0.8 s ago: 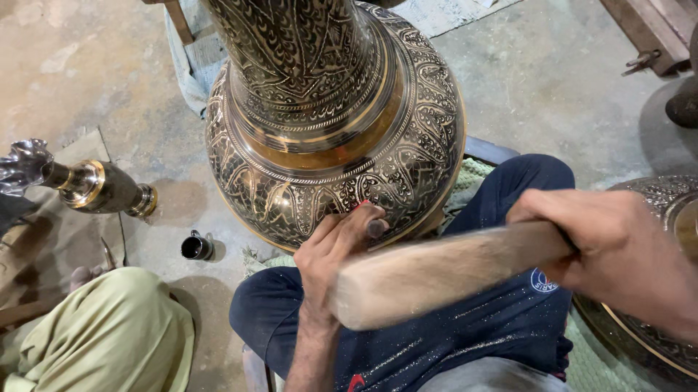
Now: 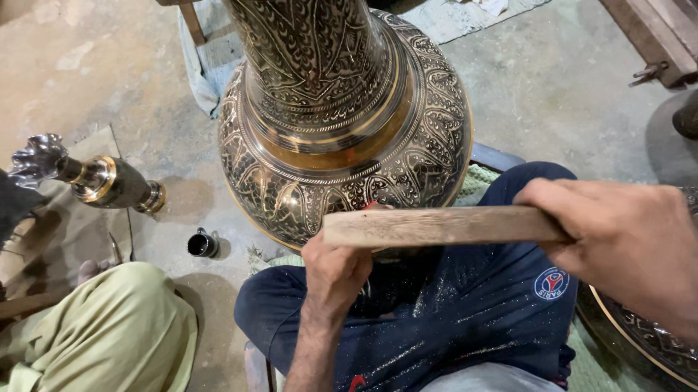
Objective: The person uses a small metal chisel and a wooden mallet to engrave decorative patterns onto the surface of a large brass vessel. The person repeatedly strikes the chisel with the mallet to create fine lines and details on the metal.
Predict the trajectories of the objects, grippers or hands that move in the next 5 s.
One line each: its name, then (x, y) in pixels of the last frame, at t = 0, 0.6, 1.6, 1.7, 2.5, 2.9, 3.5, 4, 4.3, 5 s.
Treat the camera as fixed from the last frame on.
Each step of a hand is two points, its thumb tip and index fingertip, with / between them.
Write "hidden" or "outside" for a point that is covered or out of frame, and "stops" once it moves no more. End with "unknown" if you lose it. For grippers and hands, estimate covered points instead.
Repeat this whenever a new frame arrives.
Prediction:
flat wooden mallet: (449, 226) (461, 195) (467, 195) (469, 196) (444, 229) (445, 229) (466, 204) (477, 197) (568, 206) (528, 208)
small metal chisel: (377, 220) (377, 220) (397, 216) (401, 218) hidden hidden hidden (316, 234) (242, 340) (399, 203)
left hand: (376, 237)/(381, 211) (365, 227)/(372, 211) (384, 220)/(399, 199) (385, 218)/(397, 202) (383, 229)/(400, 210) (390, 236)/(400, 209) (378, 221)/(387, 204) (333, 234)/(328, 222) (255, 338)/(244, 328) (408, 217)/(409, 190)
right hand: (535, 234)/(530, 210) (530, 210)/(533, 191) (527, 233)/(536, 209) (534, 230)/(544, 205) (532, 251)/(523, 215) (522, 230)/(520, 211) (535, 213)/(527, 196) (558, 215)/(553, 195) (543, 231)/(554, 214) (526, 279)/(521, 260)

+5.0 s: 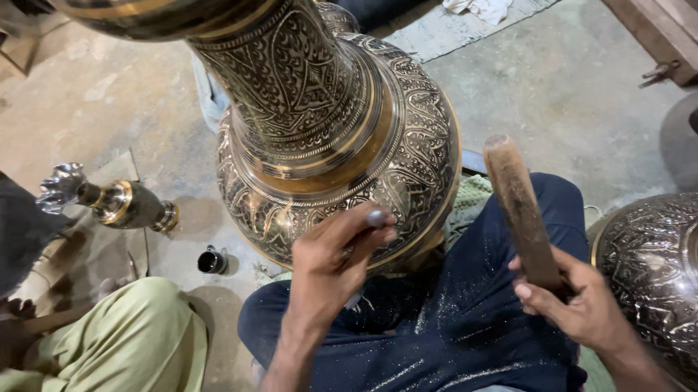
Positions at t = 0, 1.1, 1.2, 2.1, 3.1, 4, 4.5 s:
flat wooden mallet: (523, 218) (469, 229) (473, 226) (483, 214) (437, 230) (448, 268) (438, 216)
small metal chisel: (375, 219) hidden hidden hidden hidden (401, 226) hidden
left hand: (385, 233)/(384, 206) (376, 240)/(400, 219) (377, 244)/(398, 225) (385, 240)/(400, 220) (376, 245)/(379, 233) (386, 250)/(391, 215) (371, 238)/(377, 225)
right hand: (523, 292)/(518, 271) (521, 267)/(520, 248) (532, 255)/(528, 234) (534, 239)/(533, 212) (515, 245)/(516, 220) (504, 242)/(500, 205) (511, 235)/(510, 208)

